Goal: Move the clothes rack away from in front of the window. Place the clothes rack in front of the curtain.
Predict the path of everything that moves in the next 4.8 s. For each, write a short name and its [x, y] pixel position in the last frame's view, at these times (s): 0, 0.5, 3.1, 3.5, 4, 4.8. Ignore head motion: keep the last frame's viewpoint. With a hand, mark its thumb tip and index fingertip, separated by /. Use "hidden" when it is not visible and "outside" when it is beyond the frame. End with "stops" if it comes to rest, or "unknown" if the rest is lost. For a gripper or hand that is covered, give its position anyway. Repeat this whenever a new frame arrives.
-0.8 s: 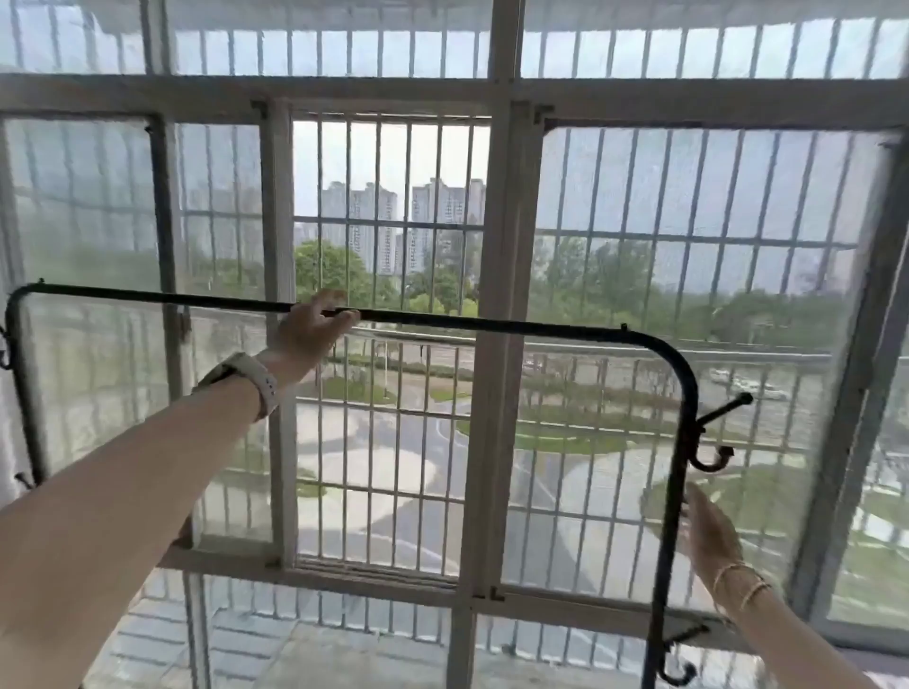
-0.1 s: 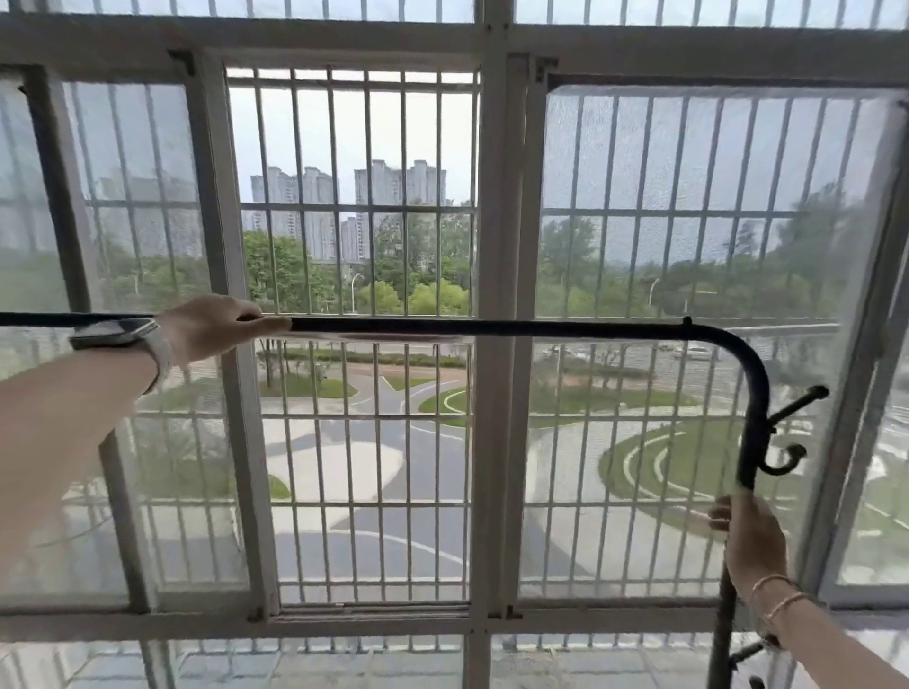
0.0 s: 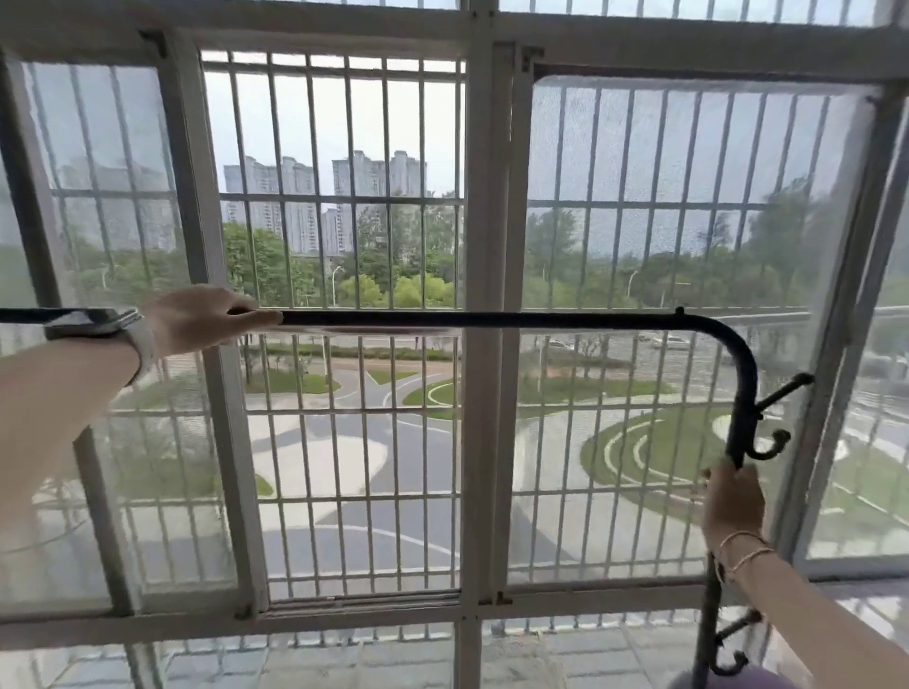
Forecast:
black metal clothes rack: [313, 318] [310, 320] outside hidden hidden hidden
left hand: [282, 318]/[232, 341] [555, 327]/[504, 344] [70, 357]/outside outside outside outside
right hand: [722, 456]/[714, 473] [733, 461]/[736, 487] [349, 444]/[352, 459] [166, 470]/[147, 487] outside outside

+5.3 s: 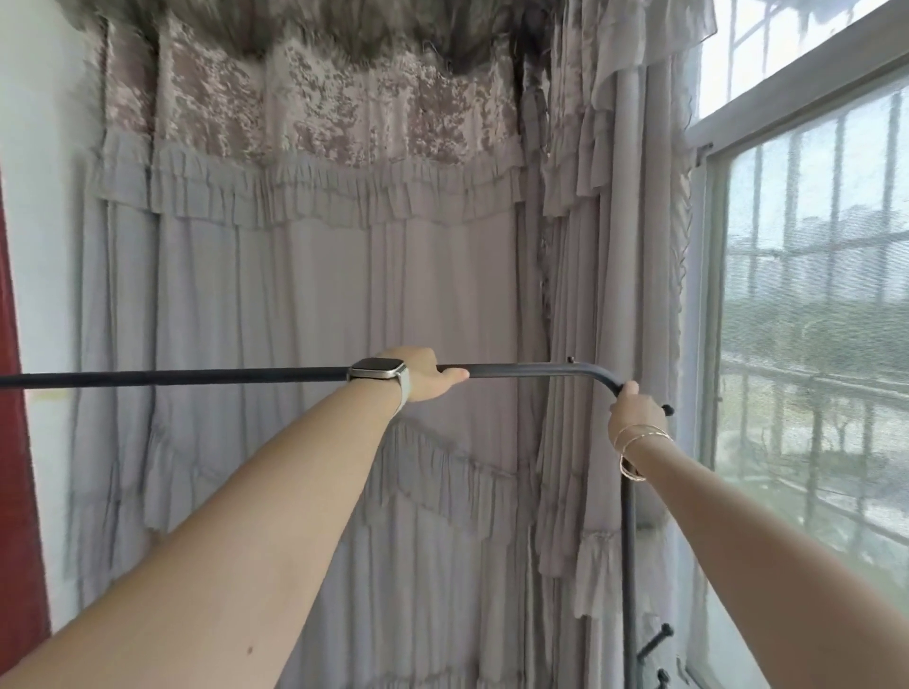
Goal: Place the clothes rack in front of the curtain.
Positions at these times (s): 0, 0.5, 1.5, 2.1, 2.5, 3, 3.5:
black metal clothes rack: [256, 375] [255, 374] [196, 388] [207, 391] [201, 388] [202, 394] [186, 404]
left hand: [469, 376]/[422, 392] [448, 370]/[407, 383] [86, 392]/[38, 411] [98, 394]/[54, 414] [78, 389]/[48, 404] [78, 395]/[43, 413] outside/[12, 376]
right hand: [632, 408]/[629, 402] [600, 397]/[600, 392] [468, 387]/[480, 395] [481, 383]/[491, 390] [471, 382]/[478, 387] [475, 390]/[478, 398] [391, 411]/[399, 401]

